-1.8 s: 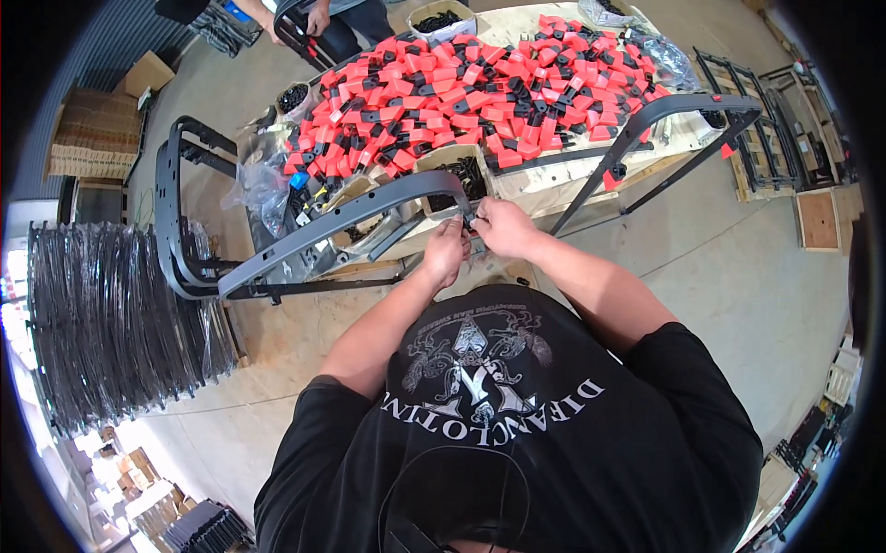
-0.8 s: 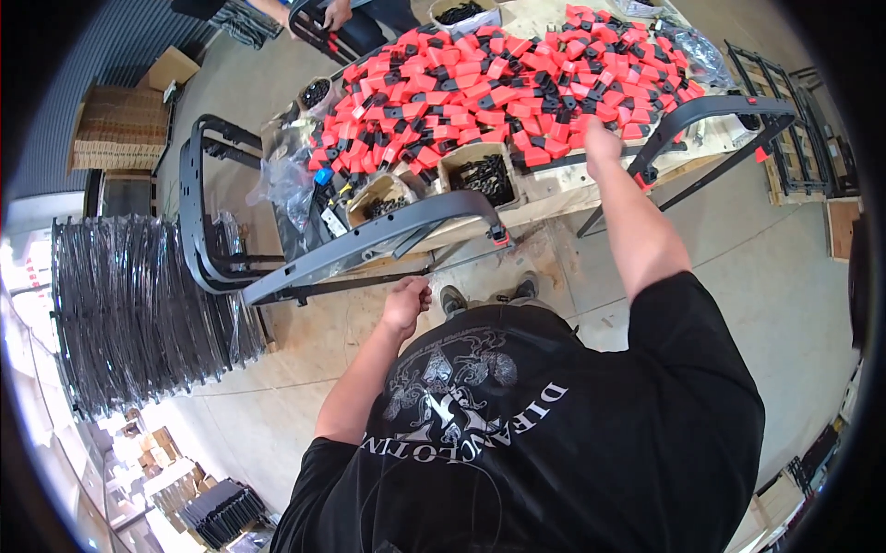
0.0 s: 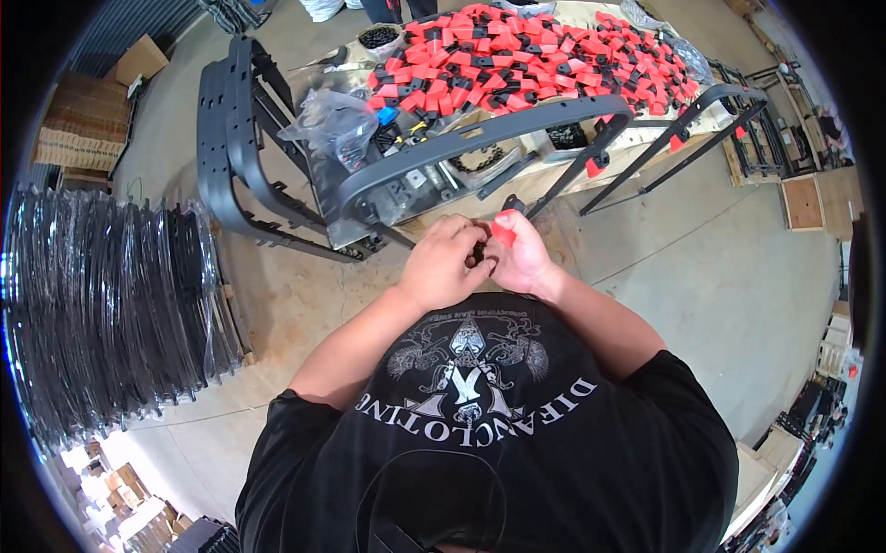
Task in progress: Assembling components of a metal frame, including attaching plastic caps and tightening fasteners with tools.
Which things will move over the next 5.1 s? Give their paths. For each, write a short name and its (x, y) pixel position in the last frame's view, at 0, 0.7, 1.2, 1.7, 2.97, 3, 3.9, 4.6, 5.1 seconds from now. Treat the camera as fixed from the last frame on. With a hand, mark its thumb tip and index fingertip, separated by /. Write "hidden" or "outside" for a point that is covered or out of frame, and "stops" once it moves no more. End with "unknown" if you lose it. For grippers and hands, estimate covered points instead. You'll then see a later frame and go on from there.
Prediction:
red and black plastic cap: (505, 227) (430, 248) (395, 255) (396, 251) (383, 254) (383, 254) (381, 252) (382, 244) (380, 241)
left hand: (487, 260)/(481, 240) (408, 282)/(408, 272) (356, 256)/(367, 251) (362, 243)/(370, 237) (354, 250)/(358, 250) (354, 249)/(357, 249) (354, 237)/(362, 248) (381, 259)/(374, 256) (400, 269)/(399, 258)
right hand: (504, 215)/(470, 224) (425, 244)/(414, 257) (392, 274)/(402, 273) (388, 271)/(397, 262) (376, 275)/(382, 254) (376, 275)/(382, 252) (375, 270)/(380, 257) (409, 230)/(398, 243) (409, 246)/(401, 252)

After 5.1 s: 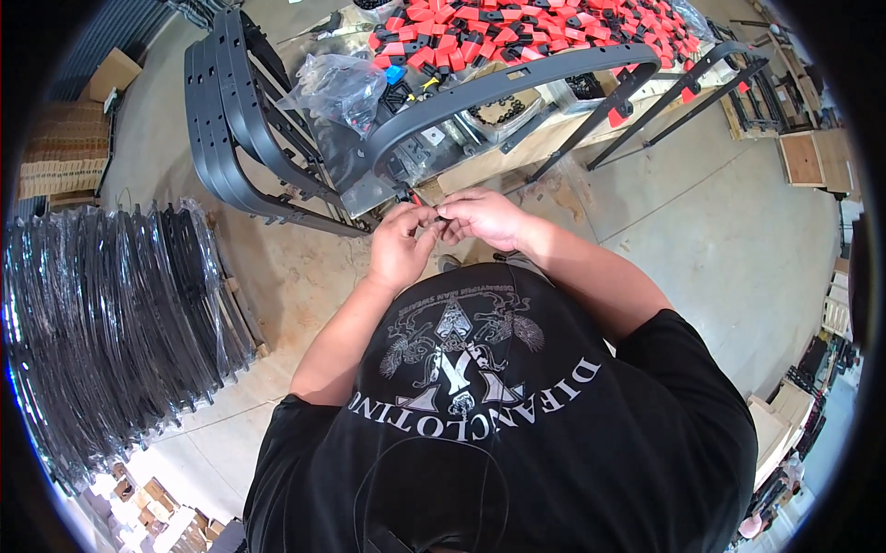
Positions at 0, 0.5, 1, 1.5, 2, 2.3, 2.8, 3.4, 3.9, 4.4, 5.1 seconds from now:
yellow and black T-handle hex key: (431, 83) (431, 83) (431, 83) (431, 83) (431, 83) (431, 83) (431, 83) (431, 83) (431, 83) (431, 83) (431, 154)
small black nut: (440, 217) (431, 203) (413, 192) (411, 189) hidden hidden hidden hidden hidden hidden hidden
left hand: (437, 227)/(436, 217) (403, 208)/(399, 209) (402, 201)/(395, 212) (402, 201)/(394, 212) (402, 202)/(395, 212) (401, 202)/(395, 213) (402, 202)/(395, 213) (400, 201)/(393, 212) (399, 205)/(390, 214) (399, 201)/(391, 211) (415, 217)/(407, 227)
right hand: (445, 203)/(435, 210) (431, 202)/(429, 202) (415, 193)/(416, 195) (410, 181)/(419, 196) (412, 187)/(420, 204) (410, 182)/(418, 198) (410, 184)/(415, 196) (429, 162)/(441, 150) (450, 151)/(453, 130) (448, 150)/(455, 142) (490, 221)/(494, 213)

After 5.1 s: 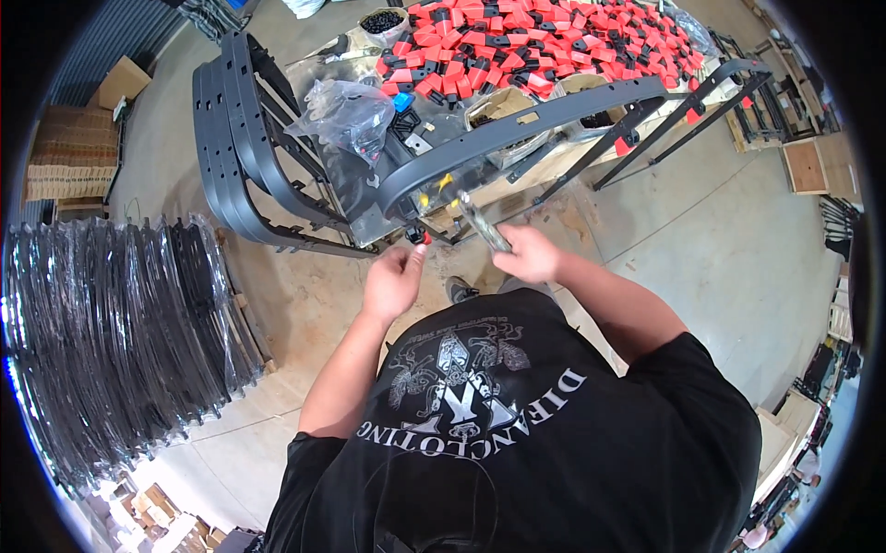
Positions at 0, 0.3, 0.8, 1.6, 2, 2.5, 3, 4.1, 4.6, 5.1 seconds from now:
metal ratchet wrench: (485, 228) (487, 242) (505, 224) (534, 212) (543, 217) (537, 248) (530, 257) (515, 262) (505, 260) (480, 248)
yellow and black T-handle hex key: (438, 191) (435, 223) (500, 230) (430, 277) (385, 266) (385, 250) (388, 242) (388, 240) (385, 245) (387, 237)
left hand: (422, 251)/(415, 260) (437, 229)/(446, 227) (466, 235)/(453, 213) (433, 289)/(430, 284) (369, 263)/(373, 264) (386, 236)/(385, 243) (390, 232)/(390, 236) (393, 229)/(393, 231) (397, 239)/(390, 234) (395, 233)/(386, 228)
right hand: (496, 255)/(501, 246) (515, 263)/(514, 254) (531, 249)/(511, 248) (535, 232)/(530, 223) (536, 234)/(537, 233) (530, 265)/(537, 261) (522, 275)/(531, 272) (506, 281)/(517, 275) (499, 282)/(509, 275) (473, 264)/(478, 259)

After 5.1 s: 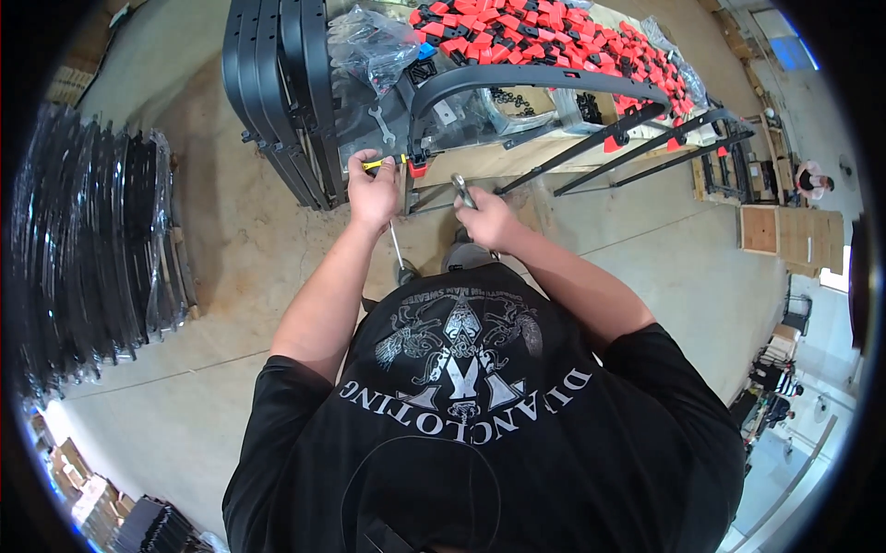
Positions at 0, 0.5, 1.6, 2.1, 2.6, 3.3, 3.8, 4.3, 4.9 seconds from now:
metal ratchet wrench: (467, 198) (422, 193) (420, 209) (421, 205) (424, 177) (421, 208) (424, 210) (423, 194) (421, 199)
right hand: (458, 211)/(461, 209) (415, 191)/(423, 189) (417, 193)/(419, 199) (413, 183)/(416, 193) (415, 202)/(420, 199) (414, 204)/(419, 208) (422, 193)/(427, 194) (419, 198)/(426, 195) (417, 217)/(425, 194)

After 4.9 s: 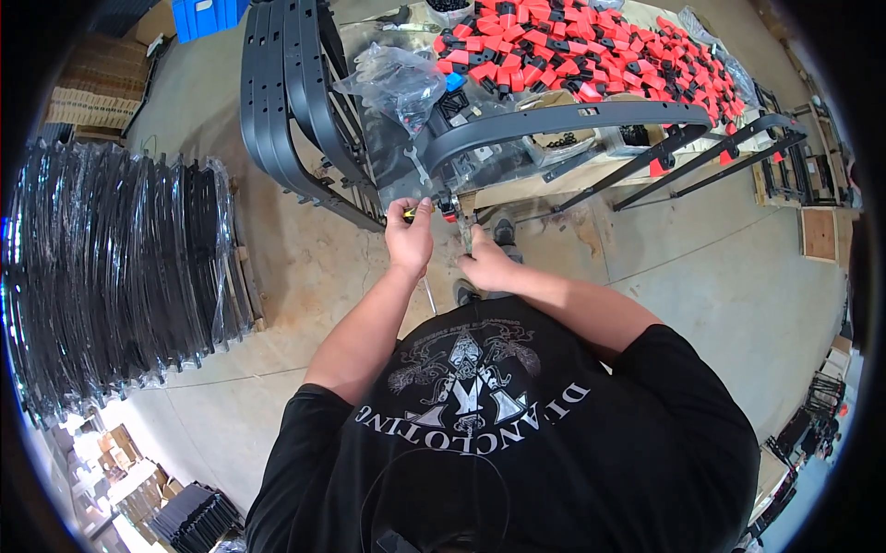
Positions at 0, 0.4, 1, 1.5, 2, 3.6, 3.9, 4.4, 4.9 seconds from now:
metal ratchet wrench: (465, 238) (467, 232) (521, 208) (611, 246) (645, 204) (652, 201) (658, 191) (659, 202) (667, 182)
yellow and black T-handle hex key: (414, 213) (419, 211) (416, 214) (394, 216) (649, 198) (664, 161) stops
left hand: (427, 203)/(419, 204) (446, 239)/(401, 208) (425, 217)/(387, 199) (399, 221)/(397, 224) (649, 214)/(647, 200) (660, 187)/(655, 185) (659, 171)/(658, 176) (665, 195)/(663, 202) (670, 173)/(675, 182)
right hand: (459, 257)/(469, 232) (465, 255)/(481, 229) (503, 217)/(506, 218) (599, 248)/(598, 248) (650, 207)/(636, 192) (674, 148)/(663, 155) (666, 156)/(660, 156) stops

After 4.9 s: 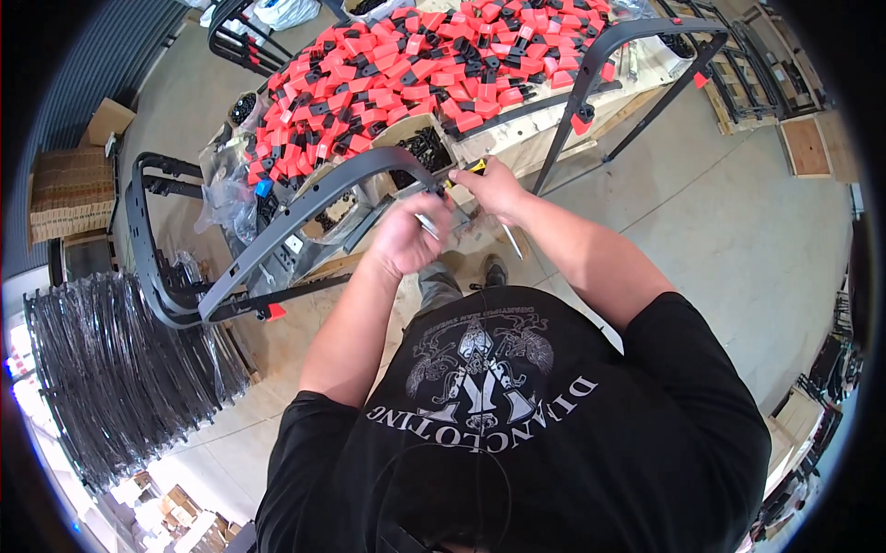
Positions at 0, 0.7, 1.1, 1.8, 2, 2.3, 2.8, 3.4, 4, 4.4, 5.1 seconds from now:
metal ratchet wrench: (428, 225) (423, 235) (446, 242) (450, 232) (454, 226) (449, 229) (346, 268) (315, 256) hidden hidden hidden
yellow and black T-handle hex key: (469, 170) (467, 169) (463, 170) (468, 171) (474, 170) (469, 175) (463, 172) (357, 199) (277, 228) (271, 225) hidden
left hand: (430, 212)/(443, 218) (444, 212)/(455, 214) (456, 229)/(455, 239) (460, 227)/(444, 221) (460, 224)/(440, 219) (460, 227)/(445, 222) (360, 264)/(360, 265) (322, 268)/(306, 261) (320, 355)/(316, 349) (240, 299)/(219, 294) (223, 288)/(220, 285)
right hand: (450, 176)/(471, 171) (449, 175)/(471, 168) (447, 176)/(471, 167) (464, 210)/(474, 202) (472, 226)/(487, 218) (476, 222)/(491, 207) (449, 189)/(471, 157) (397, 292)/(401, 286) (348, 278)/(357, 270) (419, 173)/(445, 138) (372, 157)/(383, 144)

